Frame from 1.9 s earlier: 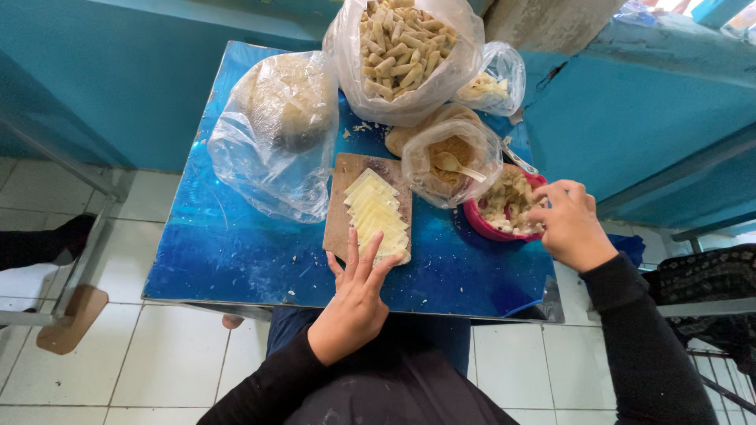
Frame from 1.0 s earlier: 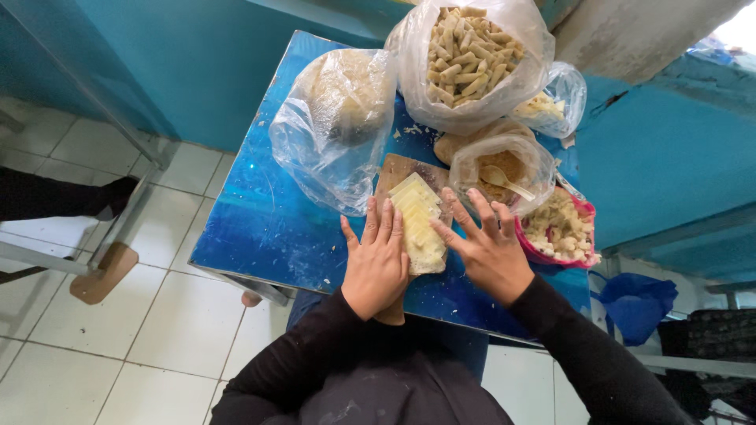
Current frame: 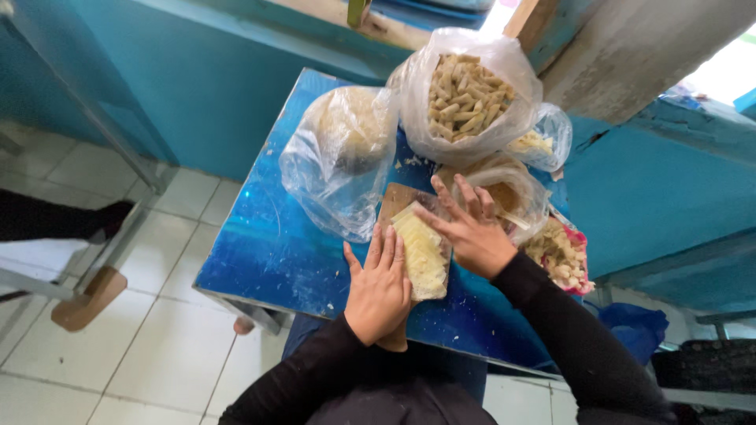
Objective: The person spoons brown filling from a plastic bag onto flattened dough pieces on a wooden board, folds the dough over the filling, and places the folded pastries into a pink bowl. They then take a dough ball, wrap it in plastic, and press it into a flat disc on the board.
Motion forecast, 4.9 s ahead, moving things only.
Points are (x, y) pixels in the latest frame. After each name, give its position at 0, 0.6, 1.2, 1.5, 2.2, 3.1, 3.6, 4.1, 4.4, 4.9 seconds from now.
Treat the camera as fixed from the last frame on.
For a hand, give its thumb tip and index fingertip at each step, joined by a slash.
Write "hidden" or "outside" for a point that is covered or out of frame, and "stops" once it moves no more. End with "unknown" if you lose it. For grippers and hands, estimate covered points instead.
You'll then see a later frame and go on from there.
small cream plastic spoon: (501, 211) (501, 211) (501, 211) (501, 211) (501, 211) (498, 210) (503, 193) (513, 205) (468, 253) (446, 277)
left hand: (408, 278)/(397, 236) (408, 276)/(398, 234) (406, 274)/(394, 232) (406, 275)/(395, 234) (406, 274)/(394, 233) (406, 275)/(396, 234) (407, 278)/(399, 235) (408, 273)/(400, 236) (404, 277)/(400, 251) (406, 285)/(399, 282)
right hand: (445, 236)/(416, 211) (440, 213)/(411, 199) (447, 246)/(415, 228) (453, 252)/(425, 226) (424, 252)/(419, 221) (508, 222)/(524, 207) (513, 189)/(512, 190) (546, 206)/(539, 208) (509, 255)/(498, 254) (482, 295)/(473, 284)

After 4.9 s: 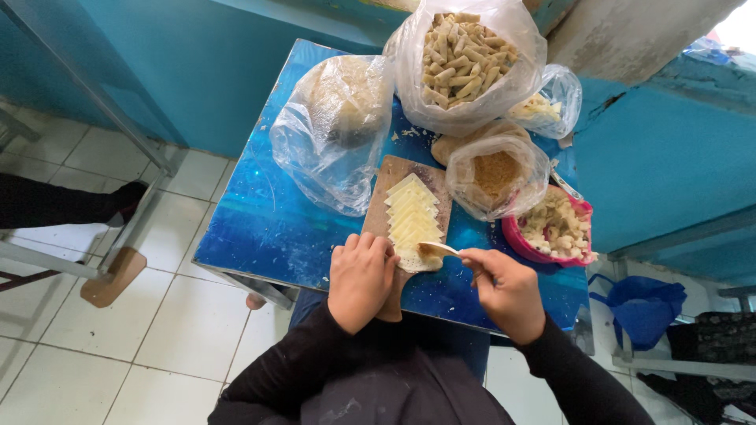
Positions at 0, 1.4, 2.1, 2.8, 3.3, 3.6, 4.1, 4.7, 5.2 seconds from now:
small cream plastic spoon: (438, 249) (479, 193) stops
left hand: (397, 257)/(389, 254) (408, 259)/(415, 233) (411, 254)/(417, 233) (413, 257)/(417, 238) (410, 259)/(415, 251) (410, 260)/(420, 244) (413, 268)/(416, 254) (409, 246)/(409, 239) (406, 247)/(409, 244)
right hand: (473, 266)/(464, 254) (490, 209)/(496, 199) (436, 259)/(442, 250) (434, 252)/(439, 243) (435, 262)/(436, 247) (434, 261)/(436, 242) (430, 270)/(428, 255) (429, 249)/(434, 242) (424, 247)/(425, 244)

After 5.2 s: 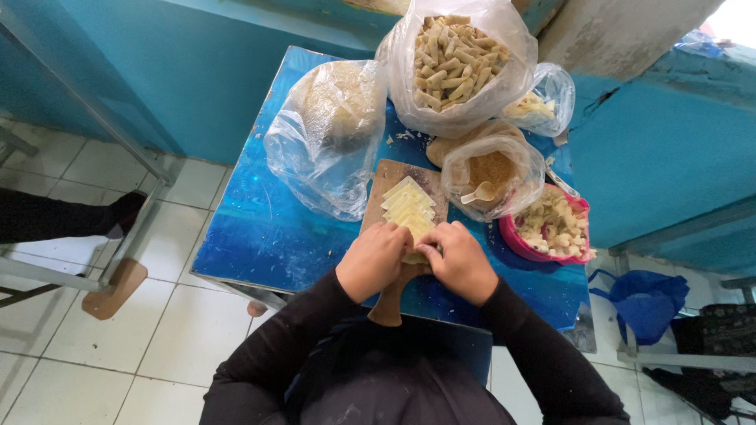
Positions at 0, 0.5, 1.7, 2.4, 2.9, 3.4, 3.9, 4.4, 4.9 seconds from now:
small cream plastic spoon: (478, 194) (478, 194) (478, 194) (478, 194) (511, 173) (513, 174) (510, 181) (501, 181) (471, 206)
pale yellow pastry wrapper: (415, 251) (413, 251) (408, 235) (459, 103) hidden hidden hidden hidden hidden
left hand: (403, 251)/(406, 247) (400, 252)/(404, 243) (395, 248)/(401, 226) (468, 118)/(466, 112) (448, 163)/(447, 139) (408, 247)/(395, 239) (402, 235)/(392, 235) (399, 238)/(391, 238) (396, 252)/(389, 249)
right hand: (421, 250)/(422, 247) (424, 255)/(424, 250) (420, 240)/(412, 224) (467, 219)/(471, 189) (506, 169)/(515, 172) (511, 161)/(522, 172) (529, 159)/(524, 169) (534, 158)/(520, 169) (512, 181)/(496, 190)

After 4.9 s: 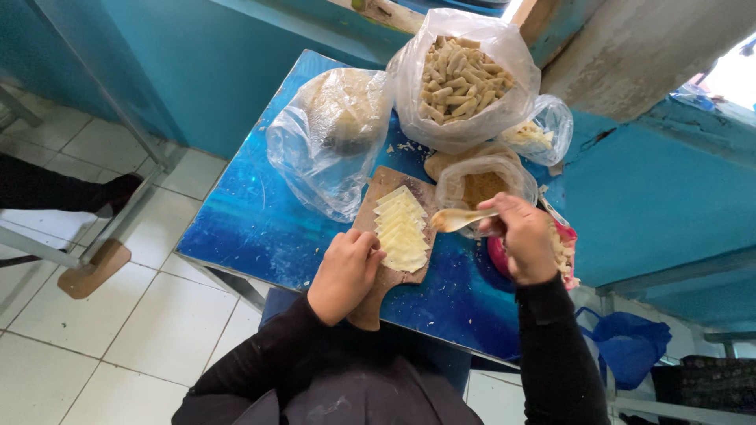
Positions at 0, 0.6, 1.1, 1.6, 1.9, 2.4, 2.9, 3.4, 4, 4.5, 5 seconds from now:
small cream plastic spoon: (461, 218) (420, 243) (430, 238) (488, 206) stops
left hand: (382, 254)/(375, 250) (383, 258)/(376, 253) (389, 254)/(387, 246) (399, 251)/(396, 239) (401, 253)/(401, 240) (402, 255)/(405, 237) (392, 267)/(401, 257) (407, 263)/(398, 253) (396, 257)/(396, 250) (393, 245)/(396, 242) (394, 246)/(400, 242)
right hand: (503, 198)/(487, 206) (438, 234)/(433, 237) (451, 222)/(443, 230) (493, 203)/(505, 186) (422, 257)/(429, 253) (420, 254)/(425, 252) (421, 253)/(420, 244) (413, 258)/(418, 253) (412, 257)/(411, 250) (411, 249)/(413, 245) (415, 246)/(416, 244)

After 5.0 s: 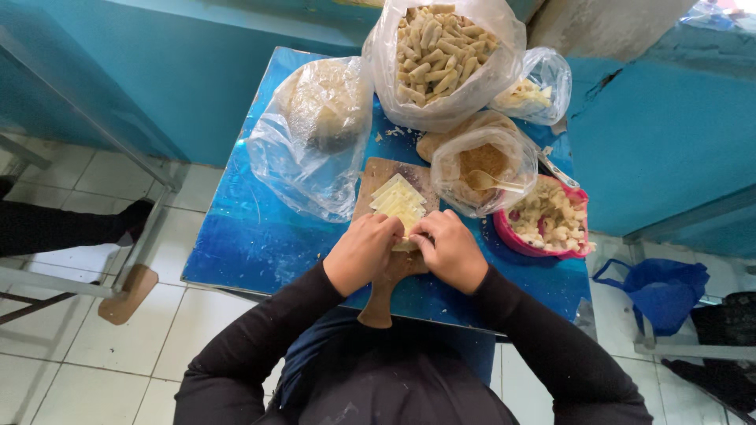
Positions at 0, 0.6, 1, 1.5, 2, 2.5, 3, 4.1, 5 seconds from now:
pale yellow pastry wrapper: (404, 242) (401, 235) (400, 230) (396, 219) (402, 213) (411, 201) (436, 196) hidden hidden
left hand: (392, 242)/(398, 237) (386, 244)/(391, 233) (385, 241)/(389, 232) (387, 232)/(391, 198) (393, 225)/(396, 204) (406, 218)/(401, 189) (388, 220)/(383, 192) (403, 300)/(392, 259) (391, 235)/(381, 229)
right hand: (414, 239)/(415, 237) (410, 232)/(407, 229) (409, 231)/(405, 225) (414, 228)/(400, 212) (413, 214)/(410, 203) (415, 210)/(416, 192) (434, 200)/(433, 185) (500, 183)/(509, 172) (521, 170)/(517, 170)

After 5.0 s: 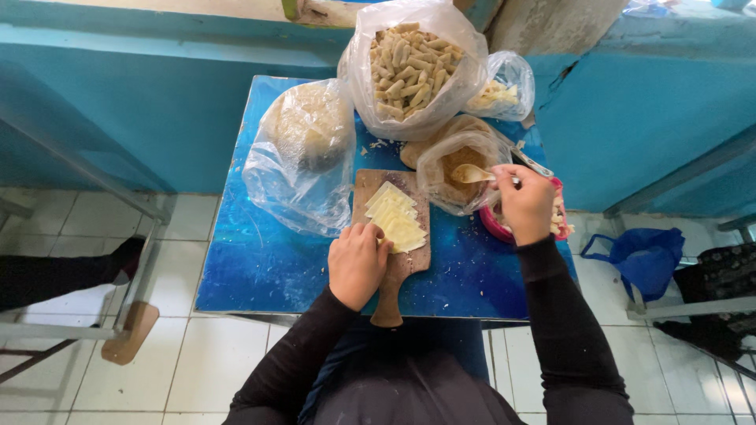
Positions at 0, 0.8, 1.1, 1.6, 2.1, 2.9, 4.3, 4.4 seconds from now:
small cream plastic spoon: (476, 175) (411, 239) (408, 241) (457, 187) stops
left hand: (389, 243)/(380, 238) (386, 245)/(378, 240) (387, 245)/(381, 240) (392, 237)/(403, 222) (396, 241)/(398, 222) (398, 255)/(397, 241) (391, 232)/(393, 228) (389, 227)/(391, 224)
right hand: (499, 169)/(495, 169) (438, 258)/(425, 246) (438, 261)/(424, 249) (448, 212)/(445, 188) (417, 240)/(423, 237) (410, 243)/(411, 238) (408, 230)/(406, 224) (409, 227)/(406, 224)

